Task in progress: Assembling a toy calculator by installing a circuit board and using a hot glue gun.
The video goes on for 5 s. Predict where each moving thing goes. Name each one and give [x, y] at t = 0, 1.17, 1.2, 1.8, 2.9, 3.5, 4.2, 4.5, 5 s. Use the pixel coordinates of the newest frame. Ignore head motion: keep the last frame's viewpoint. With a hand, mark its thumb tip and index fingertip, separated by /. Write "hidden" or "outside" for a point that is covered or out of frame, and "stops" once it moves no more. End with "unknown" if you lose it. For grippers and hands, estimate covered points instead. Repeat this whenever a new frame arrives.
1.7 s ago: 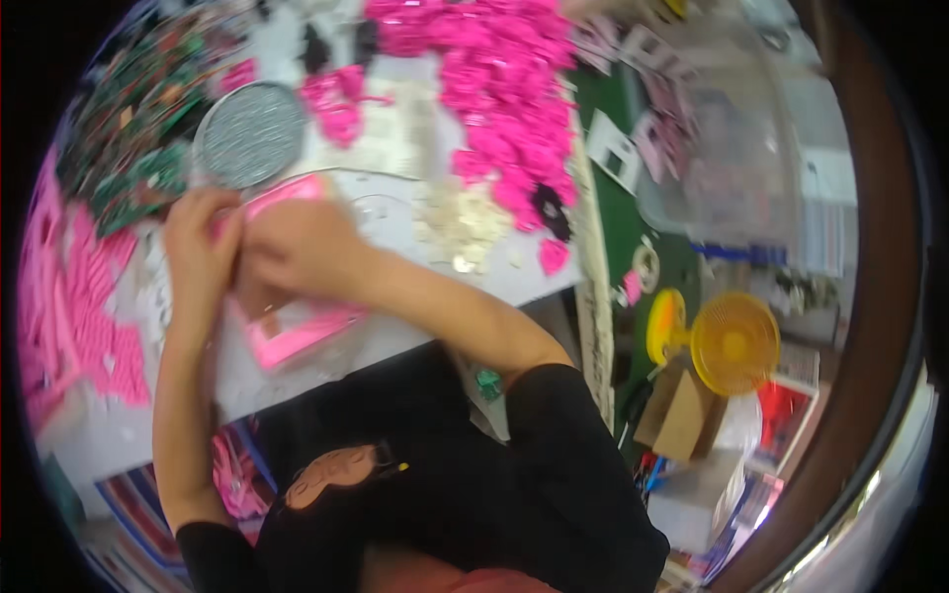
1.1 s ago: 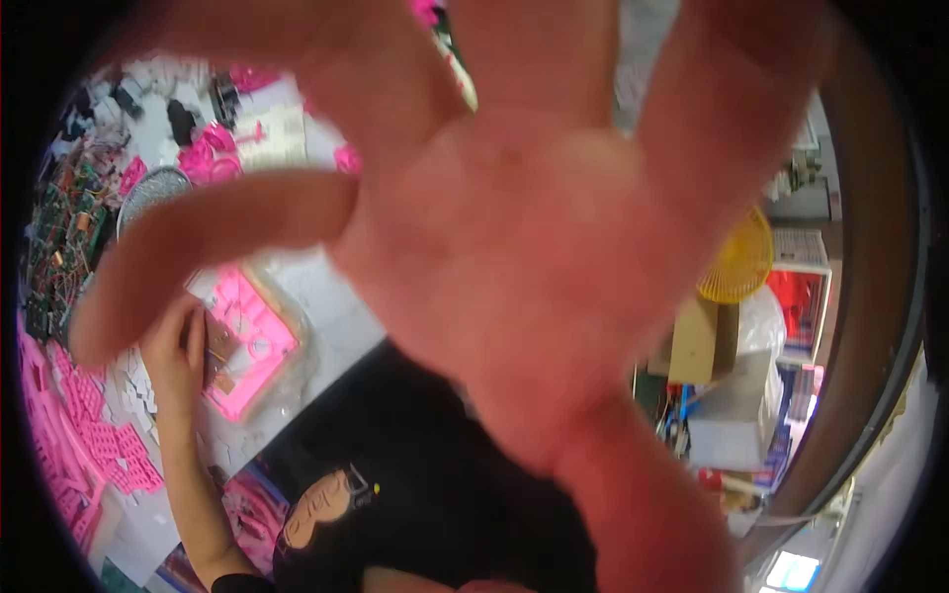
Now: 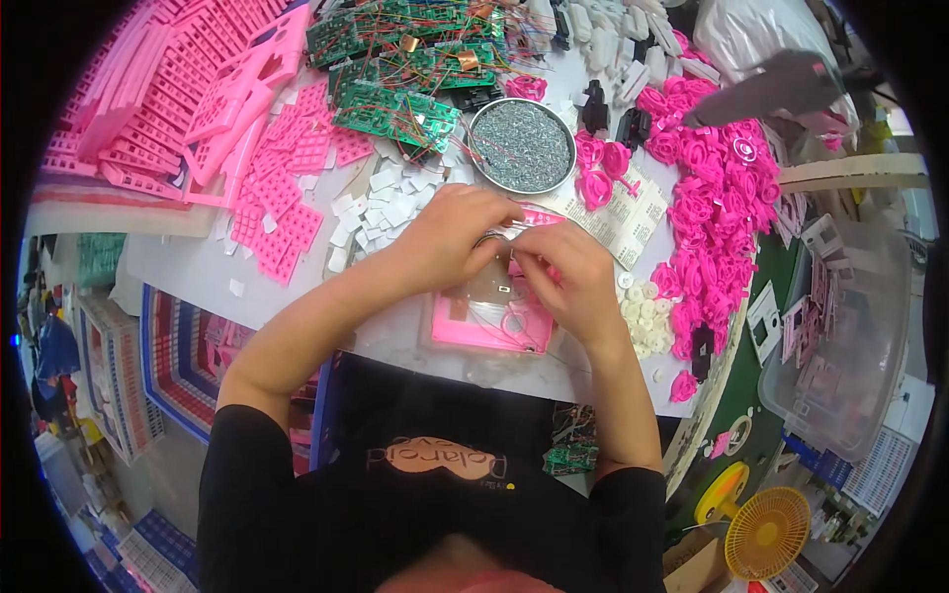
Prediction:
left hand: [494, 246]/[519, 211] [513, 258]/[512, 251] [516, 256]/[513, 248] [514, 236]/[510, 227] [516, 240]/[513, 230] [516, 237]/[518, 227] [479, 237]/[477, 225] [465, 246]/[467, 231] [455, 298]/[467, 280]
right hand: [518, 261]/[520, 249] [524, 286]/[532, 284] [525, 285]/[534, 282] [529, 253]/[536, 245] [534, 282]/[524, 264] [530, 278]/[522, 252] [534, 288]/[520, 264] [557, 268]/[547, 250] [479, 201]/[485, 190]

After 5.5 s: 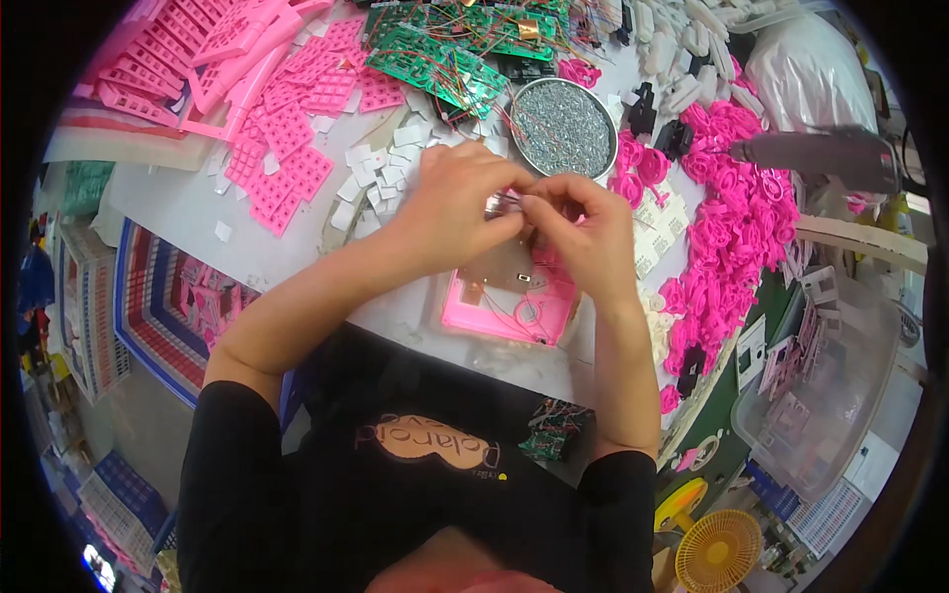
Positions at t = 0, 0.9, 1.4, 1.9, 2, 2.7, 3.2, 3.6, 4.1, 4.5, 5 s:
black and gray roller mechanism: [673, 141] [673, 141] [681, 141] [520, 249] [530, 243] [533, 238] [533, 227] [523, 240] [522, 246] [505, 247] [498, 254]
left hand: [513, 212]/[520, 188] [510, 240]/[517, 231] [504, 219]/[509, 207] [492, 212]/[498, 202] [493, 216]/[497, 207] [485, 207]/[487, 201] [494, 213]/[497, 204] [500, 223]/[500, 213] [497, 230]/[490, 222] [498, 228]/[501, 217] [507, 235]/[493, 229]
right hand: [529, 203]/[531, 196] [595, 211]/[600, 173] [682, 132]/[696, 126] [556, 252]/[552, 234] [561, 242]/[567, 229] [544, 260]/[553, 227] [547, 253]/[555, 210] [536, 257]/[544, 219] [531, 259]/[534, 227] [529, 260]/[530, 234] [528, 267]/[528, 239]

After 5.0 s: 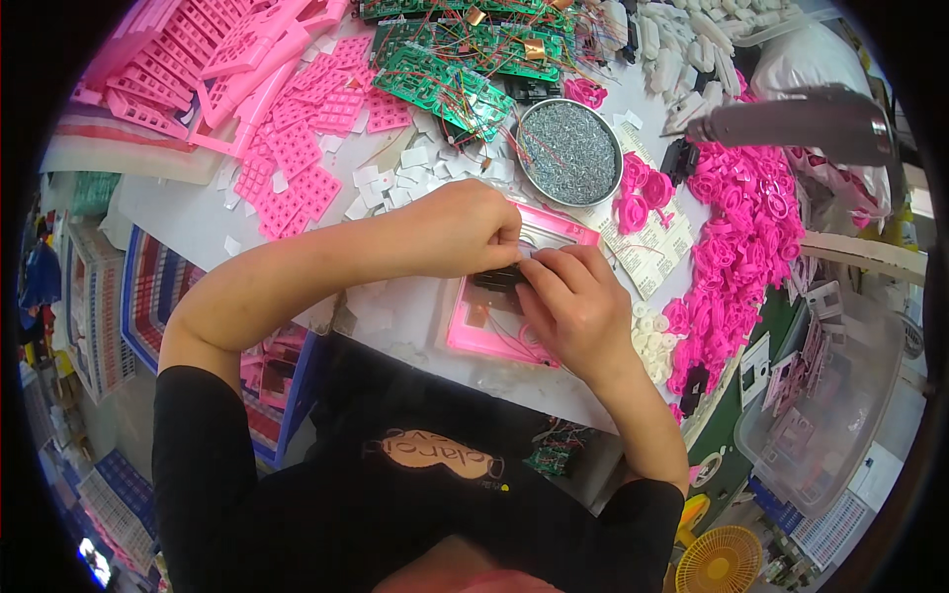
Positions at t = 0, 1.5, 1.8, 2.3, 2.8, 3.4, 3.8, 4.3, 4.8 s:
black and gray roller mechanism: [501, 277] [525, 284] [517, 281] [517, 281] [517, 281] [517, 281] [523, 283] [522, 281] [533, 283]
gray electric screwdriver: [793, 123] [793, 123] [793, 123] [776, 144] [740, 385] [716, 408] [697, 364] [671, 345] [712, 283]
left hand: [510, 259]/[496, 252] [507, 265]/[496, 258] [542, 206]/[528, 197] [583, 161]/[571, 155] [539, 289]/[542, 282] [530, 314]/[527, 300] [501, 304]/[505, 262] stops
right hand: [531, 289]/[531, 263] [564, 295]/[564, 263] [782, 222]/[803, 200] [748, 135]/[739, 87] [703, 384]/[724, 323] [640, 420]/[672, 364] [601, 339]/[632, 296] [545, 304]/[580, 276] [567, 338]/[618, 184]

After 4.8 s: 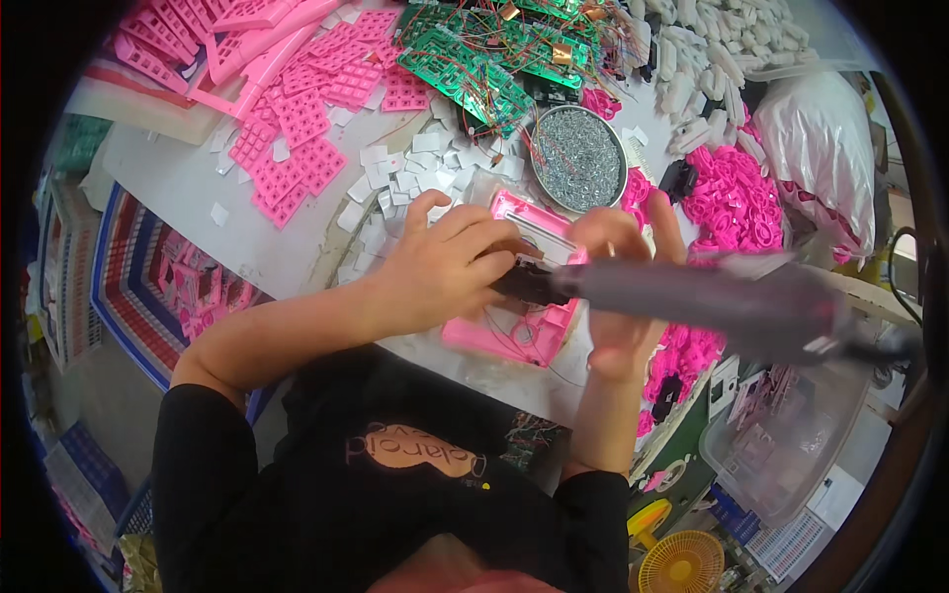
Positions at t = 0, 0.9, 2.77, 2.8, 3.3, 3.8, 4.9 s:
pink toy panel with circuit board: [517, 302] [517, 302] [517, 302] [517, 302] [517, 302] [336, 294] hidden
black and gray roller mechanism: [528, 283] [542, 233] [566, 247] [565, 244] [559, 238] [294, 234] hidden
gray electric screwdriver: [704, 301] [836, 253] [729, 340] [730, 334] [677, 244] [804, 197] [804, 197]
magenta plastic knob: hidden [657, 202] [657, 202] [657, 202] [657, 202] [657, 202] [531, 297]
left hand: [493, 298]/[506, 266] [500, 298]/[523, 229] [553, 269]/[560, 248] [546, 263]/[557, 241] [534, 252]/[554, 229] [276, 263]/[322, 172] [508, 332]/[525, 295]
right hand: [579, 342]/[636, 200] [563, 261]/[575, 227] [689, 305]/[714, 275] [686, 289]/[711, 264] [609, 206]/[625, 206] [673, 195]/[685, 188] [549, 296]/[560, 299]

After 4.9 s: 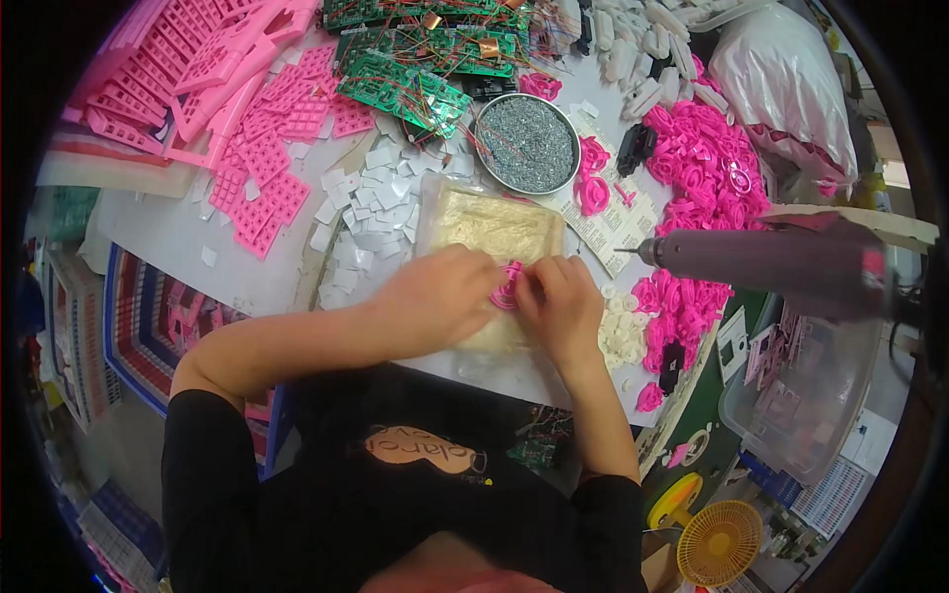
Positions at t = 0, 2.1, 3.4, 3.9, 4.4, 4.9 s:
pink toy panel with cutouts: hidden [446, 310] [412, 280] [514, 291] [485, 272] [472, 280]
Hello Kitty printed card: hidden hidden [767, 326] [443, 284] [430, 267] [439, 286]
left hand: [484, 321]/[495, 282] [392, 278]/[410, 196] [367, 293]/[385, 251] [379, 304]/[420, 283] [387, 256]/[345, 163] [434, 310]/[384, 182]
right hand: [521, 279]/[532, 281] [535, 299]/[506, 285] [784, 361]/[804, 347] [518, 361]/[557, 323] [473, 312]/[485, 244] [495, 307]/[496, 237]

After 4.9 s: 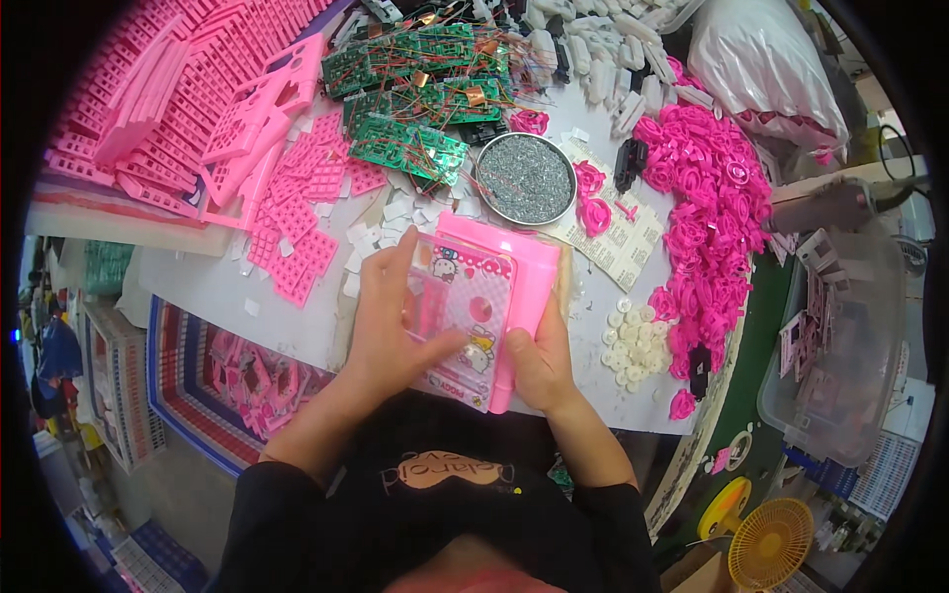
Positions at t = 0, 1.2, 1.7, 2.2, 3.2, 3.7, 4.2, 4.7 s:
pink toy panel with cutouts: [489, 308] [456, 289] [479, 273] [484, 292] [501, 298] stops
Hello Kitty printed card: [460, 316] [451, 308] [472, 294] [476, 314] hidden hidden hidden hidden
small white plastic disc: hidden hidden hidden hidden hidden [605, 316] [555, 322] [497, 330]
left hand: [460, 339]/[404, 230] [383, 248]/[400, 247] [392, 287]/[409, 303] [404, 242]/[422, 250] [478, 373]/[494, 329] [517, 364]/[517, 348] [495, 329]/[510, 332] [483, 351]/[492, 344]
right hand: [507, 328]/[506, 268] [488, 368]/[487, 309] [490, 367]/[498, 302] [507, 368]/[506, 321] [607, 304]/[616, 271] [606, 332]/[611, 317] [542, 327]/[547, 318] [545, 346]/[548, 331]

